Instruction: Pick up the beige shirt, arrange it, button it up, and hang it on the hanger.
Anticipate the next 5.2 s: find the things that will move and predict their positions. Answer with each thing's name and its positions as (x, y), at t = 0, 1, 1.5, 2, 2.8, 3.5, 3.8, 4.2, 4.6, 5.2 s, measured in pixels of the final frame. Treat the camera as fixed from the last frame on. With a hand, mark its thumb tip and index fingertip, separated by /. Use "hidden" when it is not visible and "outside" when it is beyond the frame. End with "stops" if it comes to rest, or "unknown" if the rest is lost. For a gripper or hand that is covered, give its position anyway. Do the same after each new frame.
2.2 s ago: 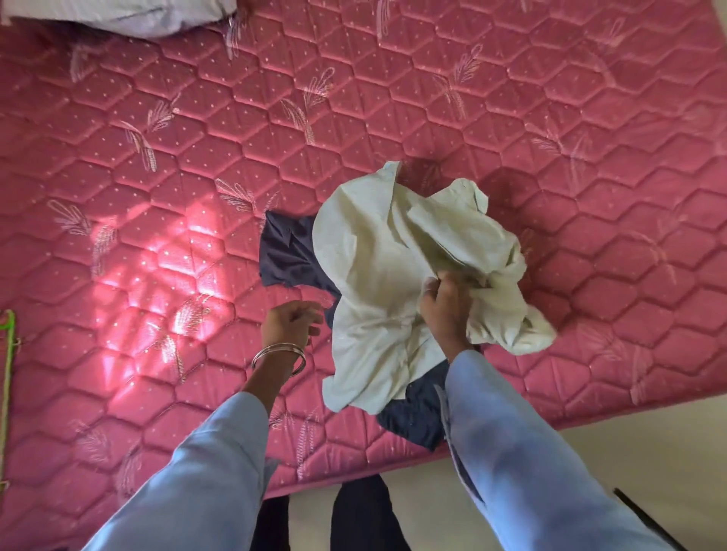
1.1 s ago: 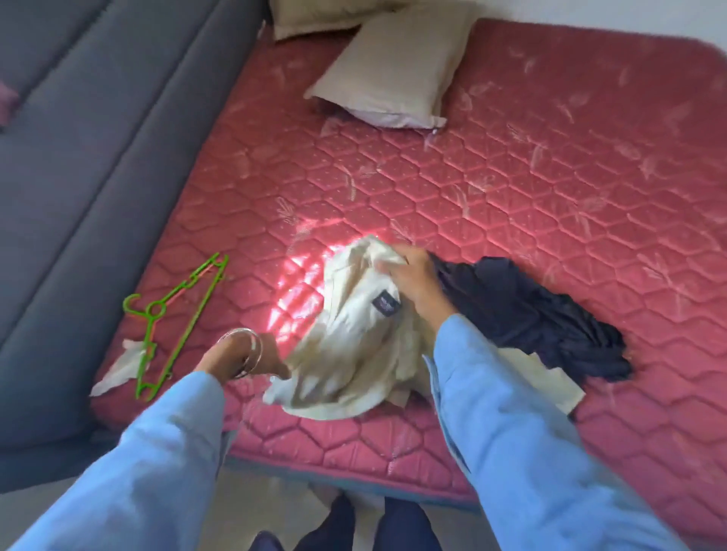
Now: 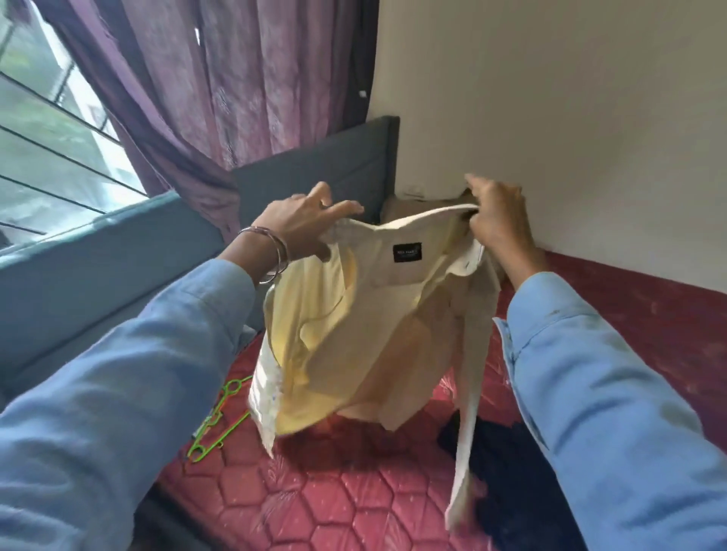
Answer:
beige shirt: (375, 318) (380, 397) (380, 470) (352, 361) (345, 398) (352, 401) (354, 407) (353, 418) (352, 422) (352, 440)
left hand: (330, 252)/(354, 209) (304, 254)/(300, 269) (277, 334)/(284, 328) (302, 290)/(291, 286) (297, 491)/(270, 518) (248, 469)/(233, 482) (367, 507)/(369, 493) (290, 550)/(286, 539) (345, 535)/(325, 530) outside
right hand: (491, 210)/(471, 177) (444, 251)/(441, 253) (431, 303)/(413, 311) (378, 294)/(379, 277) (408, 503)/(430, 501) (447, 456)/(450, 449) (406, 491)/(390, 478) outside/(430, 532) (407, 546)/(410, 535) outside

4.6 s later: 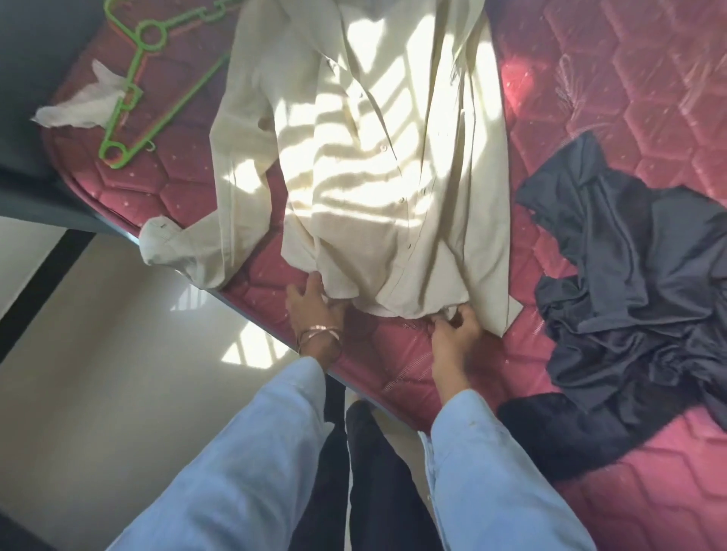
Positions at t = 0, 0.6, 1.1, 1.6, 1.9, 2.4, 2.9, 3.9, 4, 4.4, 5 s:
beige shirt: (375, 148) (368, 184) (369, 196) (377, 206) (377, 206) (374, 215) (375, 213) (373, 217) stops
left hand: (348, 296)/(322, 283) (242, 322)/(234, 314) (346, 358)/(349, 335) (362, 357)/(364, 362) (348, 393)/(369, 363) (358, 319)/(354, 315) (366, 327)/(368, 327) (368, 323)/(370, 322) (370, 323)/(371, 321) (370, 325)/(370, 324) (373, 320)/(373, 323)
right hand: (431, 319)/(439, 308) (475, 356)/(483, 353) (423, 358)/(430, 327) (425, 373)/(421, 365) (408, 375)/(399, 371) (381, 336)/(394, 339) (377, 333)/(376, 324) (381, 333)/(383, 326) (381, 333)/(384, 324) (376, 327)/(379, 320) (375, 327)/(376, 325)

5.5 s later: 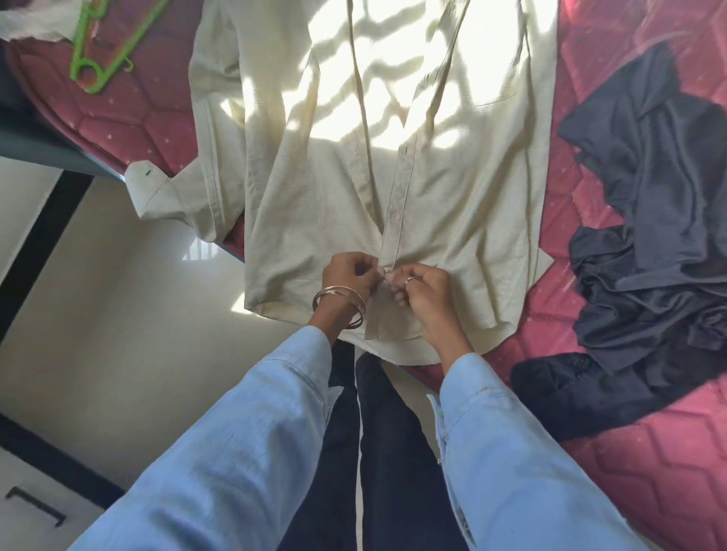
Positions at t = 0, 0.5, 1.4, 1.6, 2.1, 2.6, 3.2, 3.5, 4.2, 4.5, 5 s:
beige shirt: (389, 157) (385, 149) (390, 148) (389, 148) (389, 146) (390, 147) (391, 142) (391, 141) (396, 152) (390, 151) (381, 164)
left hand: (381, 274)/(380, 271) (348, 225)/(363, 216) (382, 209)/(385, 210) (383, 213)/(389, 212) (394, 198)/(390, 211) (386, 206)/(383, 193) (330, 231)/(315, 210) (289, 281)/(264, 310) (296, 289)/(290, 288) (258, 294)/(257, 284) (265, 304)/(247, 286)
right hand: (391, 280)/(387, 281) (386, 218)/(394, 220) (394, 216)/(390, 214) (399, 222)/(395, 210) (397, 218)/(395, 214) (391, 216)/(393, 215) (430, 226)/(438, 219) (495, 301)/(501, 307) (477, 297)/(482, 287) (496, 315)/(496, 302) (482, 311)/(494, 284)

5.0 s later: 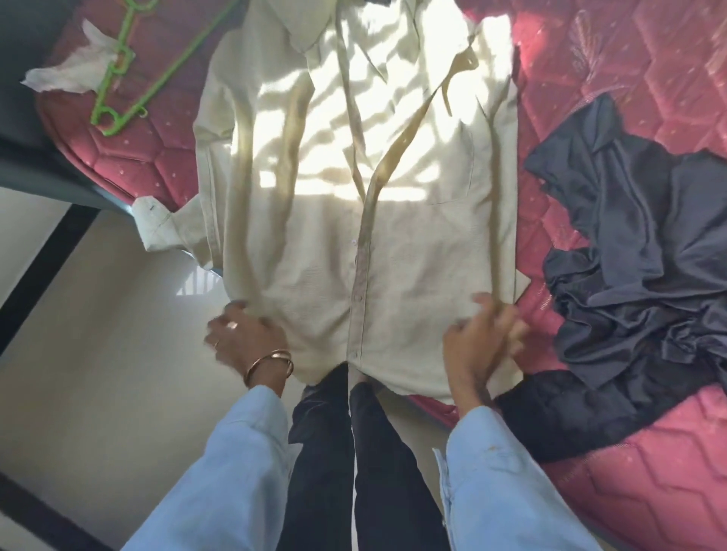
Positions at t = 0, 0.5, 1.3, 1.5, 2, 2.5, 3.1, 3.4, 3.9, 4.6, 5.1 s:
beige shirt: (366, 193) (364, 185) (366, 183) (365, 181) (366, 180) (364, 183) (367, 180) (365, 176) (366, 169) (369, 179) (372, 172)
left hand: (259, 325)/(242, 307) (352, 244)/(356, 235) (362, 237)/(360, 233) (356, 236)/(359, 234) (355, 236)/(364, 237) (359, 246)/(357, 237) (369, 235)/(361, 238) (369, 234)/(360, 239) (368, 231)/(365, 227) (360, 234)/(361, 221) (361, 185)/(368, 180)
right hand: (465, 327)/(474, 301) (375, 246)/(376, 254) (373, 241)/(368, 240) (365, 238)/(365, 236) (371, 238)/(364, 236) (368, 242)/(364, 234) (369, 246)/(368, 239) (365, 244)/(366, 239) (363, 237)/(365, 238) (365, 244)/(364, 240) (370, 192)/(382, 181)

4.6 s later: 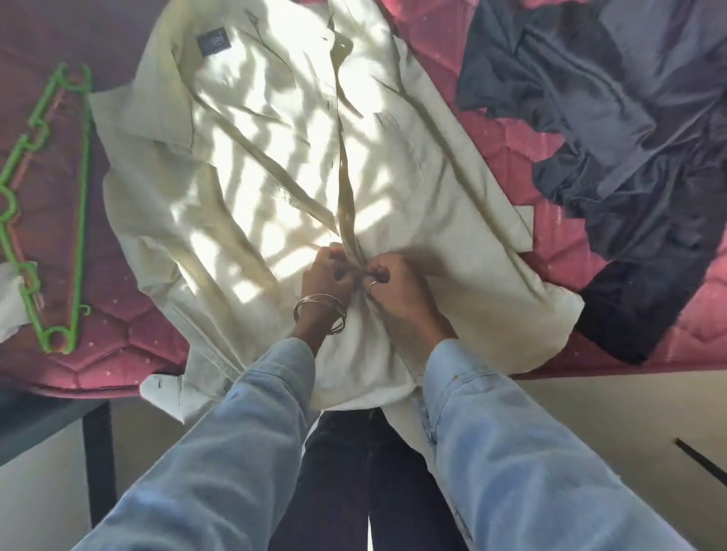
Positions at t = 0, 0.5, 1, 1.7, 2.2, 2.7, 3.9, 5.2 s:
beige shirt: (329, 222) (327, 212) (327, 209) (326, 208) (326, 208) (329, 214) (380, 79) (338, 233)
left hand: (356, 273)/(349, 262) (325, 230)/(329, 223) (335, 218)/(341, 224) (337, 206)/(345, 213) (339, 216)/(340, 207) (269, 264)/(259, 283) unknown
right hand: (369, 283)/(365, 279) (339, 232)/(341, 213) (353, 231)/(350, 234) (352, 230)/(350, 228) (350, 229)/(347, 229) (422, 230)/(430, 216) outside (328, 259)/(338, 254)

